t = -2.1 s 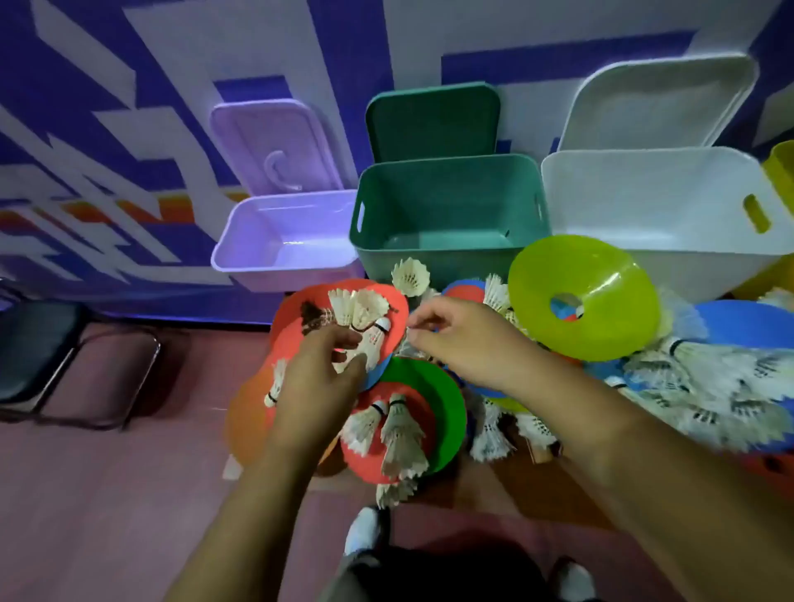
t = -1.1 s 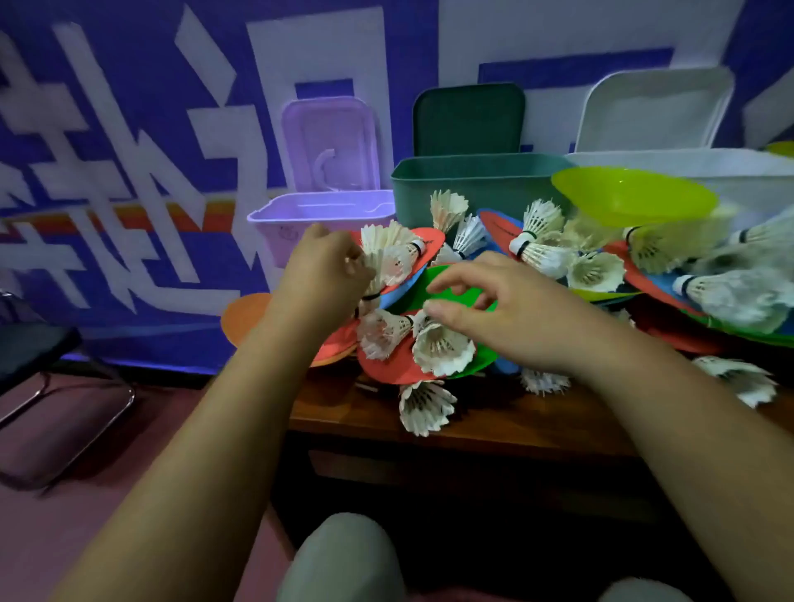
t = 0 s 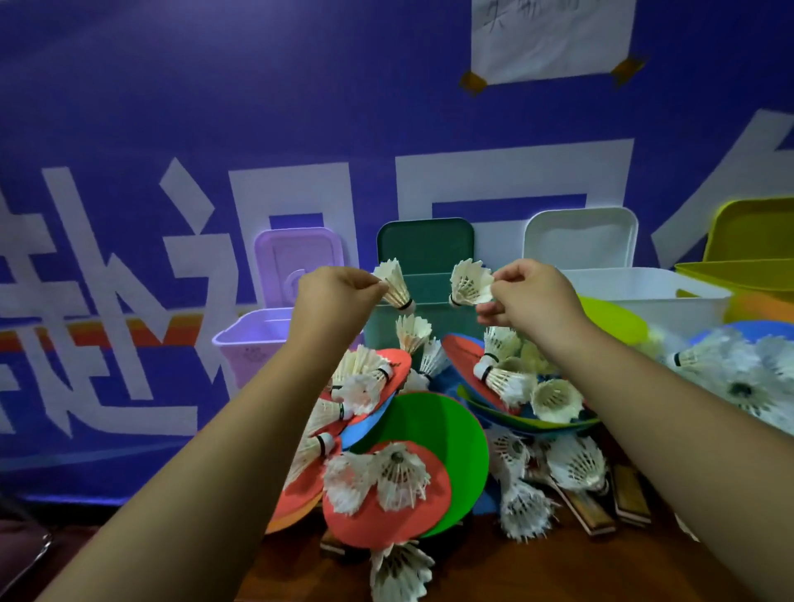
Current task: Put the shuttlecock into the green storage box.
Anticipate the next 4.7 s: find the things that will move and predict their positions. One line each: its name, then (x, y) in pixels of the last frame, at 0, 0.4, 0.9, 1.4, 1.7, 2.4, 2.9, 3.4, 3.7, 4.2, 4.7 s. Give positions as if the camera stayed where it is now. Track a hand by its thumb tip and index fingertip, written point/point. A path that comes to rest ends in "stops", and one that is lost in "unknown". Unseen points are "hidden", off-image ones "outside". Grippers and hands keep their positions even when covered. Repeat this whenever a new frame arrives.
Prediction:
white shuttlecock: (393, 285) (416, 286) hidden hidden hidden hidden hidden hidden hidden hidden hidden
white shuttlecock: (469, 283) (459, 269) hidden hidden hidden hidden hidden hidden hidden hidden hidden
white shuttlecock: (412, 333) (412, 333) (413, 330) (413, 292) (417, 268) hidden hidden hidden hidden hidden hidden
white shuttlecock: (505, 382) (505, 382) (505, 382) (485, 377) (479, 363) hidden hidden hidden hidden hidden hidden
white shuttlecock: (325, 413) (325, 413) (325, 413) (325, 413) (325, 413) (325, 413) (320, 414) (315, 381) (347, 333) (393, 279) hidden
white shuttlecock: (363, 391) (363, 391) (363, 391) (363, 391) (363, 391) (363, 391) (359, 393) (374, 381) (419, 333) (474, 277) hidden
left hand: (381, 279)/(379, 282) (400, 292)/(407, 267) (410, 342)/(409, 342) (411, 292)/(410, 291) (396, 281)/(402, 281) (361, 337)/(367, 339) (318, 418)/(319, 393) (317, 393)/(318, 357) (356, 338)/(340, 316) (401, 281)/(380, 298) (360, 310)/(366, 304)
right hand: (504, 293)/(493, 287) (486, 276)/(485, 272) (489, 326)/(481, 334) (483, 366)/(483, 358) (475, 354)/(473, 349) (467, 284)/(456, 291) (359, 392)/(355, 371) (392, 368)/(386, 370) (440, 322)/(429, 331) (502, 273)/(491, 274) (492, 271)/(476, 268)

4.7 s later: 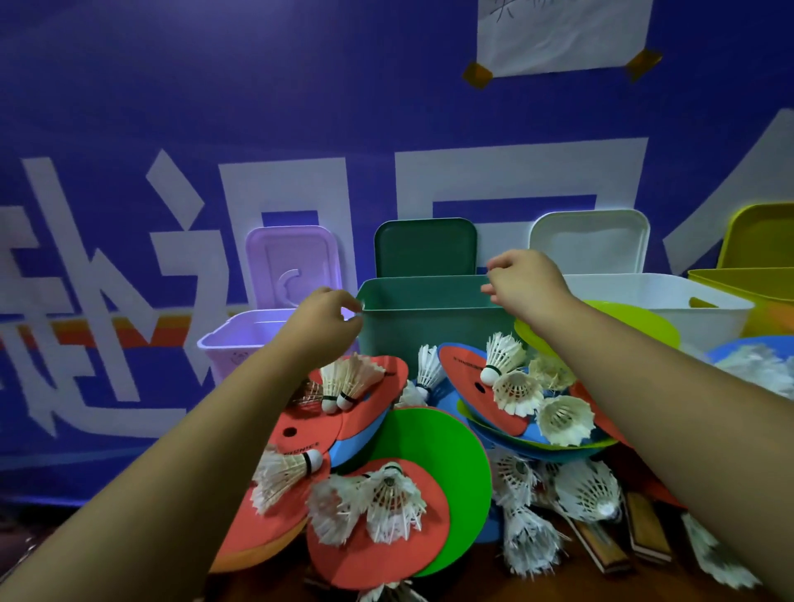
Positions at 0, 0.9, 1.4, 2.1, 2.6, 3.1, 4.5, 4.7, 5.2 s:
white shuttlecock: (337, 506) (337, 506) (351, 466) (397, 328) (397, 283) hidden hidden hidden hidden
white shuttlecock: (393, 501) (394, 505) (411, 460) (463, 337) (493, 280) hidden hidden hidden hidden
white shuttlecock: (268, 465) hidden hidden hidden hidden hidden (254, 449) (257, 443) (325, 344)
white shuttlecock: (285, 474) (285, 474) (285, 474) (285, 474) (285, 474) hidden (288, 470) (299, 473) (394, 331)
left hand: (354, 315)/(360, 309) (316, 492)/(348, 468) (343, 443)/(349, 440) (372, 332)/(378, 337) (373, 305)/(376, 305) (387, 309)/(390, 300) (238, 479)/(257, 422) (243, 459)/(242, 442) (315, 367)/(305, 371)
right hand: (497, 277)/(480, 272) (372, 486)/(374, 462) (418, 435)/(414, 437) (492, 329)/(482, 334) (521, 291)/(523, 284) (525, 287)/(517, 285) (310, 482)/(292, 456) (315, 491)/(307, 469) (380, 353)/(393, 327)

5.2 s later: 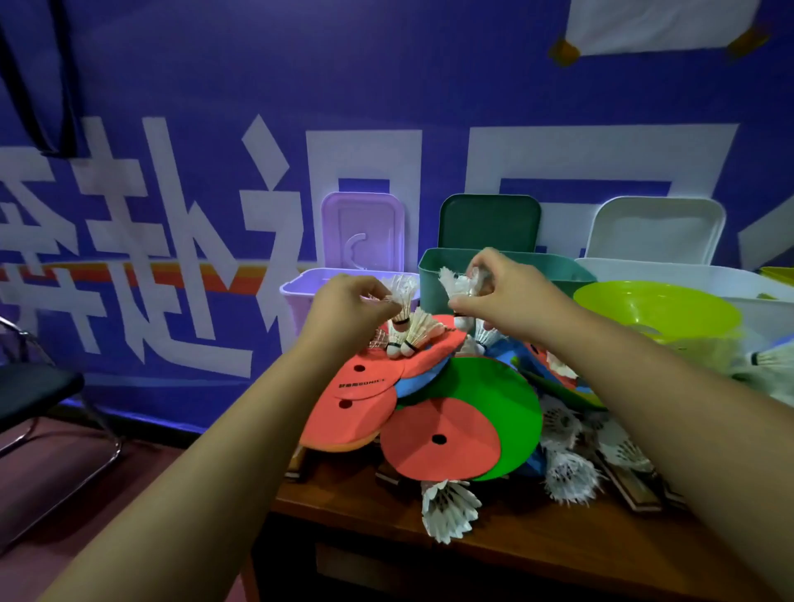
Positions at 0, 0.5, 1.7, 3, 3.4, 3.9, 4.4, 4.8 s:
white shuttlecock: (401, 293) (442, 235) hidden hidden hidden hidden hidden hidden
white shuttlecock: (462, 289) (537, 246) hidden hidden hidden hidden hidden hidden
white shuttlecock: (398, 336) (398, 336) (402, 335) (466, 240) hidden hidden hidden hidden
white shuttlecock: (421, 331) (421, 331) (421, 331) (521, 238) (533, 236) hidden hidden hidden
left hand: (397, 308)/(389, 309) (447, 257)/(443, 260) (392, 317)/(404, 308) (454, 243)/(455, 242) (442, 278)/(453, 274) (438, 294)/(462, 261) (398, 321)/(397, 302) (375, 359)/(365, 349)
right hand: (454, 301)/(466, 281) (553, 254)/(543, 257) (457, 305)/(451, 296) (543, 243)/(537, 247) (552, 245)/(549, 251) (530, 266)/(523, 237) (483, 293)/(468, 295) (433, 358)/(419, 358)

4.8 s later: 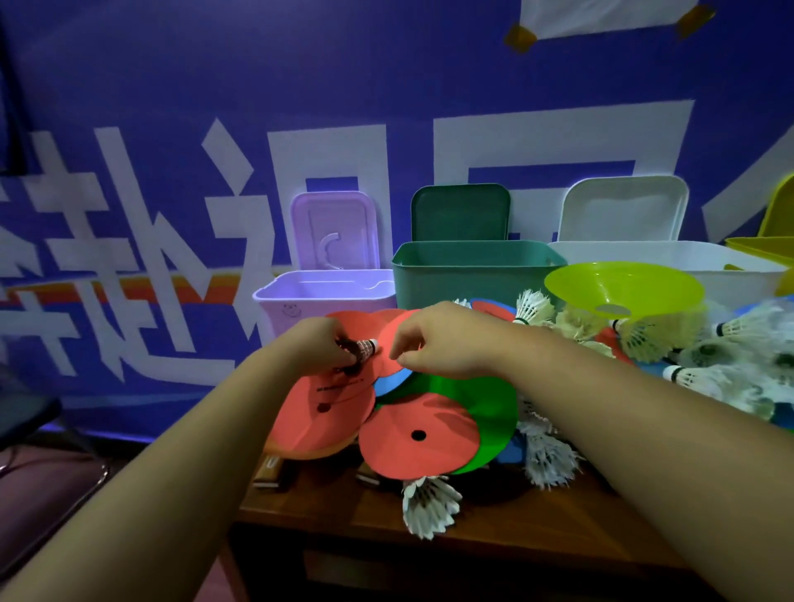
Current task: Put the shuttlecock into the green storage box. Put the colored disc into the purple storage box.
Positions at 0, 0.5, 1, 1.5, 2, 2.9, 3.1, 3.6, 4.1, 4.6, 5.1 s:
black shuttlecock: (357, 351) (367, 360) (365, 359) (410, 281) hidden hidden hidden hidden hidden hidden hidden
white shuttlecock: (431, 505) (431, 505) (414, 471) (469, 298) (509, 227) hidden hidden hidden hidden hidden hidden
red flat disc: (323, 410) (323, 410) (323, 410) (323, 410) (323, 410) (323, 410) (323, 410) (329, 426) (348, 329) (389, 309) (381, 292)
red flat disc: (341, 379) (341, 379) (341, 379) (341, 379) (341, 379) (341, 379) (341, 379) (341, 379) (341, 379) (348, 371) (334, 330)
left hand: (351, 360)/(341, 351) (369, 366)/(369, 339) (372, 362)/(369, 334) (412, 286)/(408, 261) (428, 254)/(405, 230) (330, 432)/(320, 392) (315, 451)/(299, 406) (329, 439)/(317, 411) (308, 378)/(291, 332) (335, 398)/(330, 381) (298, 286)/(309, 284)
right hand: (405, 355)/(392, 357) (421, 498)/(393, 472) (402, 456)/(392, 453) (498, 295)/(485, 286) (532, 240)/(539, 212) (374, 385)/(367, 377) (362, 423)/(351, 397) (369, 409)/(352, 415) (394, 304)/(382, 305) (426, 289)/(409, 284) (404, 264)/(389, 259)

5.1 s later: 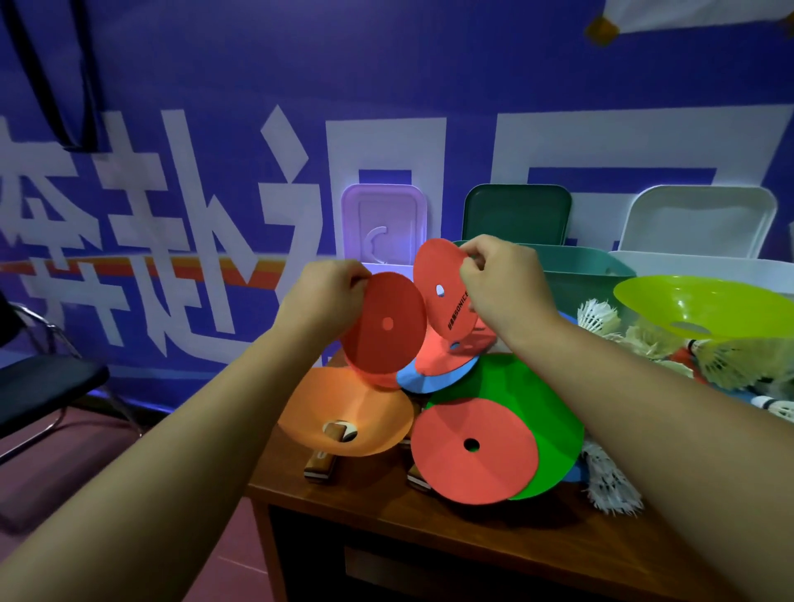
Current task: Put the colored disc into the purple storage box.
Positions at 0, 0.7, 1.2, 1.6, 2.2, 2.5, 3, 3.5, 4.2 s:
red flat disc: (443, 289) (412, 258) (403, 233) hidden hidden hidden hidden hidden hidden
red flat disc: (386, 324) (355, 246) (374, 278) stops
blue flat disc: (434, 376) (434, 376) (434, 376) (434, 376) (434, 376) (448, 368) (424, 327) (402, 273) (388, 286)
red flat disc: (453, 348) (453, 348) (453, 348) (453, 348) (451, 345) (453, 343) (455, 319) (458, 294) (444, 224)
left hand: (359, 277)/(368, 276) (327, 222)/(339, 223) (342, 266)/(349, 268) (334, 292)/(343, 297) (422, 364)/(415, 346) (443, 384)/(423, 371) (405, 290)/(408, 300) (372, 234)/(376, 239) (360, 245)/(354, 256)
right hand: (472, 262)/(454, 256) (443, 238)/(426, 233) (432, 220)/(417, 214) (409, 261)/(389, 273) (497, 354)/(458, 345) (490, 347)/(468, 347) (486, 306)/(471, 307) (491, 267)/(480, 266) (480, 228)/(467, 219)

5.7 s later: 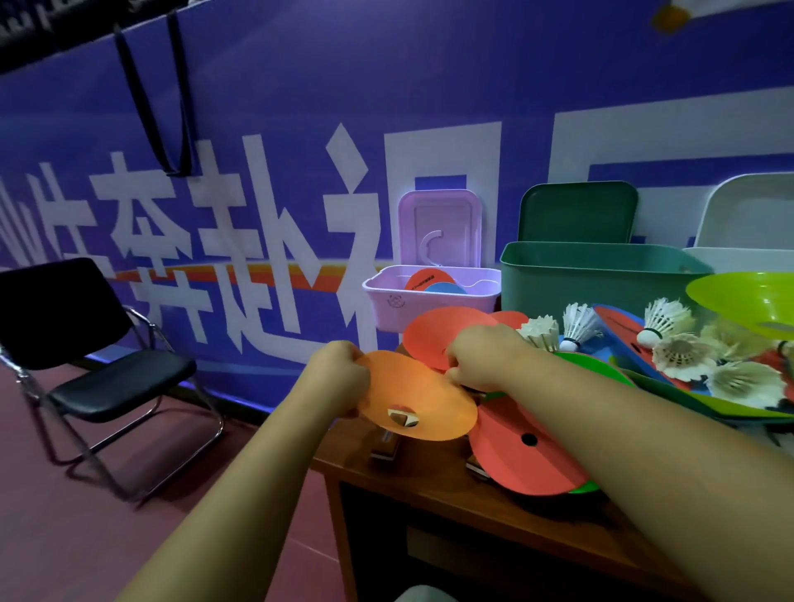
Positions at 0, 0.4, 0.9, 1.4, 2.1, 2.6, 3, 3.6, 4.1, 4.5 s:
orange saucer cone: (412, 397) (398, 397) (411, 373) (634, 278) outside hidden hidden hidden hidden hidden
red saucer cone: (442, 335) (438, 332) (441, 303) (693, 212) outside outside hidden hidden hidden hidden
yellow-green saucer cone: (751, 304) (751, 304) (751, 304) (751, 304) (751, 304) (751, 304) (751, 304) (663, 263) (604, 308) (609, 307)
left hand: (354, 371)/(360, 357) (347, 354)/(355, 355) (354, 339)/(365, 343) (549, 273)/(557, 280) (756, 235)/(757, 246) outside outside (603, 318)/(581, 278) (625, 476)/(615, 450) (628, 495)/(612, 455)
right hand: (453, 368)/(464, 368) (448, 367)/(445, 362) (471, 286)/(473, 296) (768, 221)/(770, 220) outside outside outside (778, 291)/(745, 282) (707, 352)/(681, 337) (707, 355)/(681, 340)

